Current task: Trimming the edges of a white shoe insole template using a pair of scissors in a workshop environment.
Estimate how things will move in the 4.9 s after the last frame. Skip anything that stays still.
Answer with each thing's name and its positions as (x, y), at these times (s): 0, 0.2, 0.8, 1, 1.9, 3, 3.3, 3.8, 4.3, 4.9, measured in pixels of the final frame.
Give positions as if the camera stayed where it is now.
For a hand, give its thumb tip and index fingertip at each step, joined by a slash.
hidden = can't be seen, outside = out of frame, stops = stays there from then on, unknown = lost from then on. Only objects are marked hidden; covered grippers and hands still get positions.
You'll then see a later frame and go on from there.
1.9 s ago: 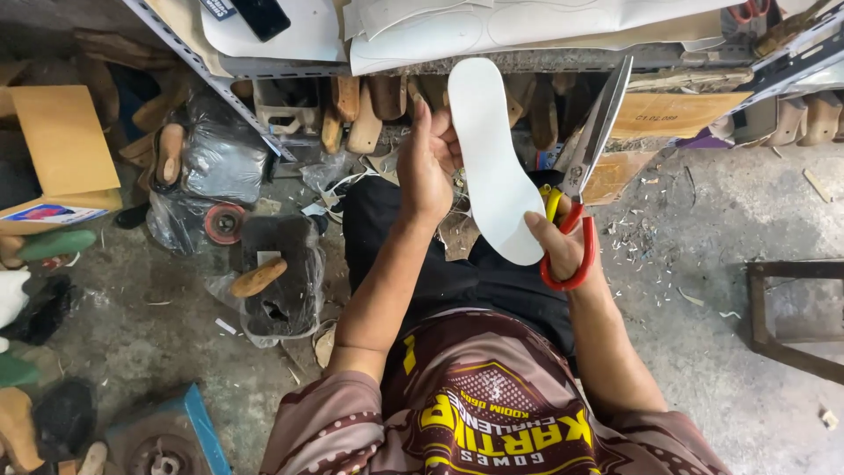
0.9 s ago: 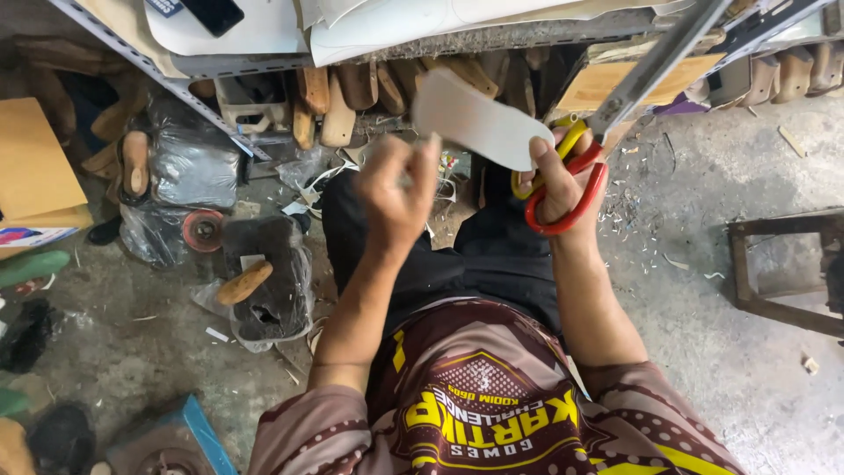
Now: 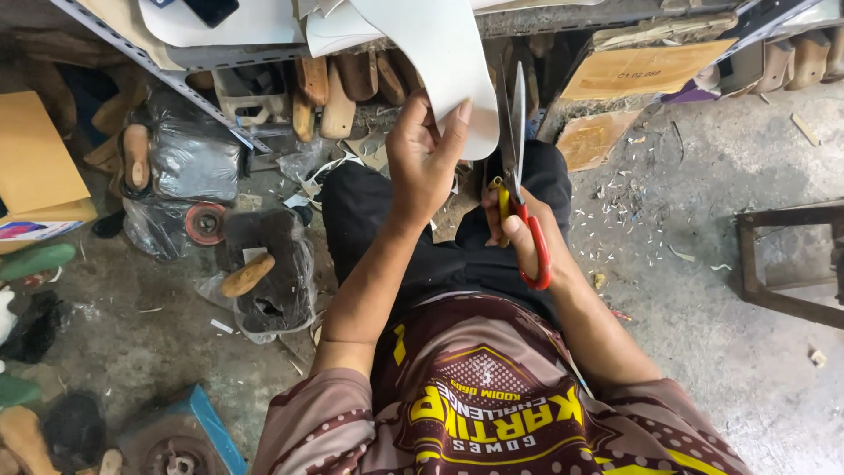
red and yellow handled scissors: (514, 187) (510, 186) (508, 186) (507, 186) (509, 181) (525, 185) (540, 179) (530, 170) (575, 181) (577, 184)
white rounded insole template: (448, 59) (448, 58) (449, 62) (449, 63) (447, 63) (443, 83) (461, 92) (456, 124) outside outside
left hand: (465, 105)/(461, 99) (466, 108)/(463, 99) (470, 116)/(466, 107) (469, 117)/(465, 108) (466, 117)/(461, 105) (436, 87)/(417, 55) (457, 98)/(439, 73) (449, 138)/(438, 115) outside outside
right hand: (506, 219)/(483, 208) (503, 218)/(482, 207) (500, 212)/(478, 209) (500, 210)/(480, 210) (501, 203)/(488, 217) (500, 209)/(493, 208) (510, 187)/(495, 204) (497, 183)/(499, 189) (549, 184)/(537, 200) (553, 188)/(547, 198)

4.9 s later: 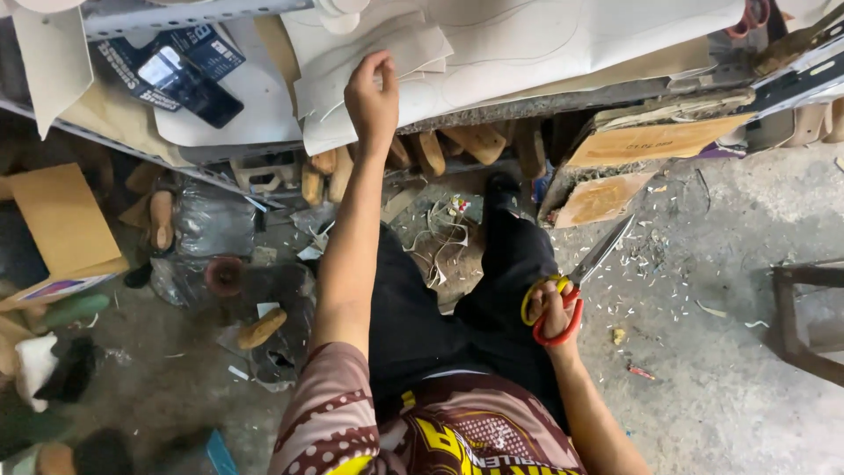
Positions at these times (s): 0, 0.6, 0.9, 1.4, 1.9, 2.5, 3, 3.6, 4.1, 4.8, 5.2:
red and yellow handled scissors: (575, 280) (556, 267) (545, 258) (472, 256) (469, 317) (477, 324) (475, 322) (473, 329) (476, 336) (484, 333) (484, 340)
white rough-cut insole piece with traced outline: (400, 54) (396, 49) (413, 191) (371, 185) (370, 227) (374, 200) (397, 243) (384, 248) (396, 247) (407, 252) (399, 253)
left hand: (389, 60)/(388, 49) (374, 87)/(347, 48) (414, 209)/(408, 198) (415, 275)/(403, 250) (397, 265)/(386, 241) (404, 264)/(396, 227) (434, 269)/(423, 243) (437, 278)/(419, 244) (446, 283)/(427, 244) (450, 292)/(440, 256) (444, 297)/(438, 261)
right hand: (550, 281)/(543, 291) (531, 272)/(525, 295) (519, 268)/(512, 280) (428, 281)/(444, 283) (463, 352)/(444, 333) (477, 363)/(456, 340) (467, 362)/(452, 335) (474, 367)/(450, 351) (483, 381)/(450, 352) (492, 379)/(463, 350) (493, 381)/(464, 362)

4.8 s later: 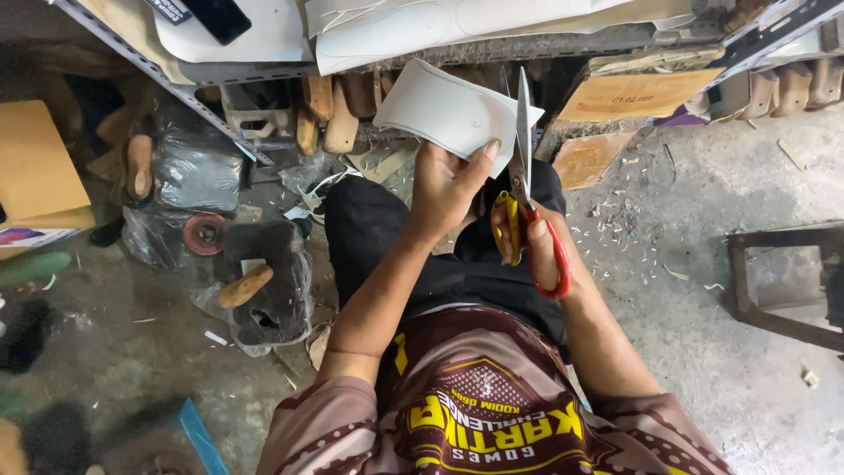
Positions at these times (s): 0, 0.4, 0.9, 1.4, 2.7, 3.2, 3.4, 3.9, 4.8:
red and yellow handled scissors: (522, 193) (522, 199) (518, 206) (519, 209) (506, 215) (506, 216) (507, 217) (515, 211) (516, 215)
white rough-cut insole piece with traced outline: (451, 112) (444, 112) (422, 77) (423, 78) (443, 79) (442, 81) (441, 82) (468, 104) (468, 101)
left hand: (494, 147)/(483, 117) (488, 152)/(481, 121) (454, 117)/(455, 111) (464, 117)/(469, 113) (461, 114)/(460, 107) (459, 114)/(455, 96) (457, 115)/(454, 95) (475, 131)/(481, 107) (470, 100)/(470, 85)
right hand: (535, 223)/(494, 224) (535, 226)/(497, 233) (528, 240)/(488, 240) (530, 239)/(491, 242) (517, 244)/(481, 246) (515, 240)/(487, 255) (514, 241)/(490, 255) (517, 237)/(484, 231) (524, 237)/(490, 241)

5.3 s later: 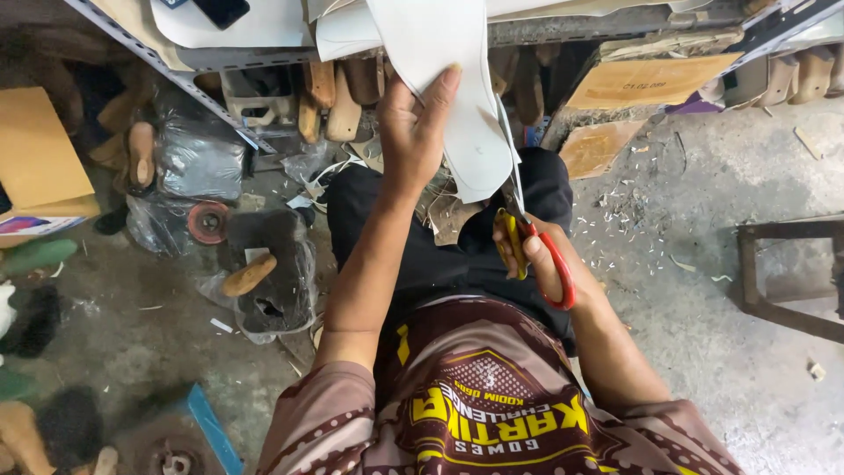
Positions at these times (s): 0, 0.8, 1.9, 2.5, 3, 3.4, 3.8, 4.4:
red and yellow handled scissors: (517, 211) (523, 211) (527, 218) (546, 242) (550, 251) (555, 252) (566, 268) (533, 162)
white rough-cut insole piece with traced outline: (451, 79) (456, 83) (465, 99) (472, 116) (471, 112) (472, 113) (485, 132) (491, 145)
left hand: (453, 82)/(450, 67) (464, 96)/(458, 78) (470, 112)/(463, 94) (479, 120)/(475, 109) (488, 119)/(478, 111) (459, 81)/(456, 92) (466, 103)/(466, 114) (482, 119)/(482, 125)
right hand: (531, 240)/(495, 244) (521, 228)/(502, 245) (514, 226)/(507, 243) (507, 235)/(510, 264) (509, 249)/(516, 258) (509, 273)/(516, 252) (502, 260)/(507, 242) (499, 248)/(503, 233)

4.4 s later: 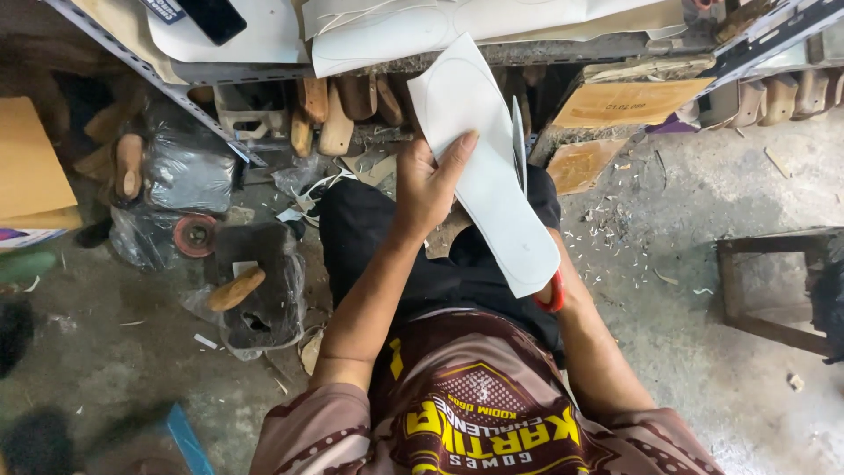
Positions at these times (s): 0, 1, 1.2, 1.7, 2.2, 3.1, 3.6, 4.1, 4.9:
red and yellow handled scissors: (522, 178) (530, 208) (529, 209) (525, 210) (524, 212) (520, 213) (518, 211) (521, 208) (520, 216)
white rough-cut insole piece with traced outline: (484, 161) (485, 172) (483, 171) (478, 178) (473, 174) (472, 174) (468, 181) (471, 190) (451, 195)
left hand: (475, 136)/(475, 143) (486, 141)/(476, 164) (483, 141)/(477, 161) (484, 155)/(474, 177) (481, 154)/(474, 168) (487, 124)/(475, 143) (487, 131)/(477, 152) (497, 146)/(476, 169) (485, 152)/(461, 179)
right hand: (491, 262)/(494, 247) (513, 244)/(515, 252) (526, 236)/(523, 256) (519, 235)/(513, 256) (521, 235)/(514, 260) (522, 236)/(500, 251) (520, 237)/(500, 248) (526, 234)/(501, 242) (526, 241)/(509, 260)

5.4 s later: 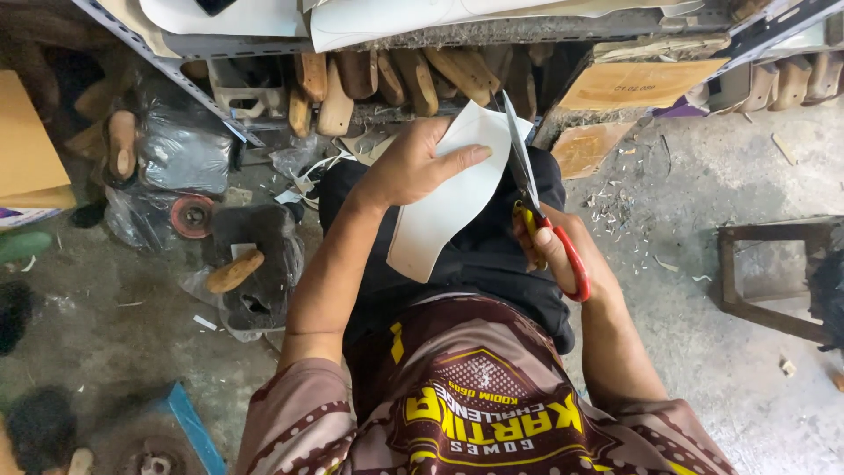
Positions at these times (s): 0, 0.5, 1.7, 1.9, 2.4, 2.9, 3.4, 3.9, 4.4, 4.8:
red and yellow handled scissors: (531, 201) (532, 203) (532, 177) (526, 182) (528, 180) (531, 176) (537, 186) (538, 192) stops
white rough-cut insole piece with traced outline: (455, 187) (443, 188) (431, 104) (439, 113) (432, 123) (435, 127) (432, 122) (423, 110) (421, 100) (422, 100)
left hand: (487, 146)/(468, 164) (481, 152)/(462, 166) (465, 117)/(479, 158) (483, 125)/(489, 120) (495, 125)/(498, 111) (481, 124)/(488, 110) (491, 121)/(500, 117) (499, 134)/(517, 144) (497, 142)/(510, 142) (496, 154)/(506, 161)
right hand: (536, 232)/(515, 241) (538, 232)/(521, 250) (540, 201)/(504, 217) (527, 206)/(497, 223) (534, 215)/(497, 212) (534, 211)/(498, 207) (540, 214)/(504, 218) (544, 220)/(515, 235) (548, 236)/(515, 238) (552, 234)/(517, 241)

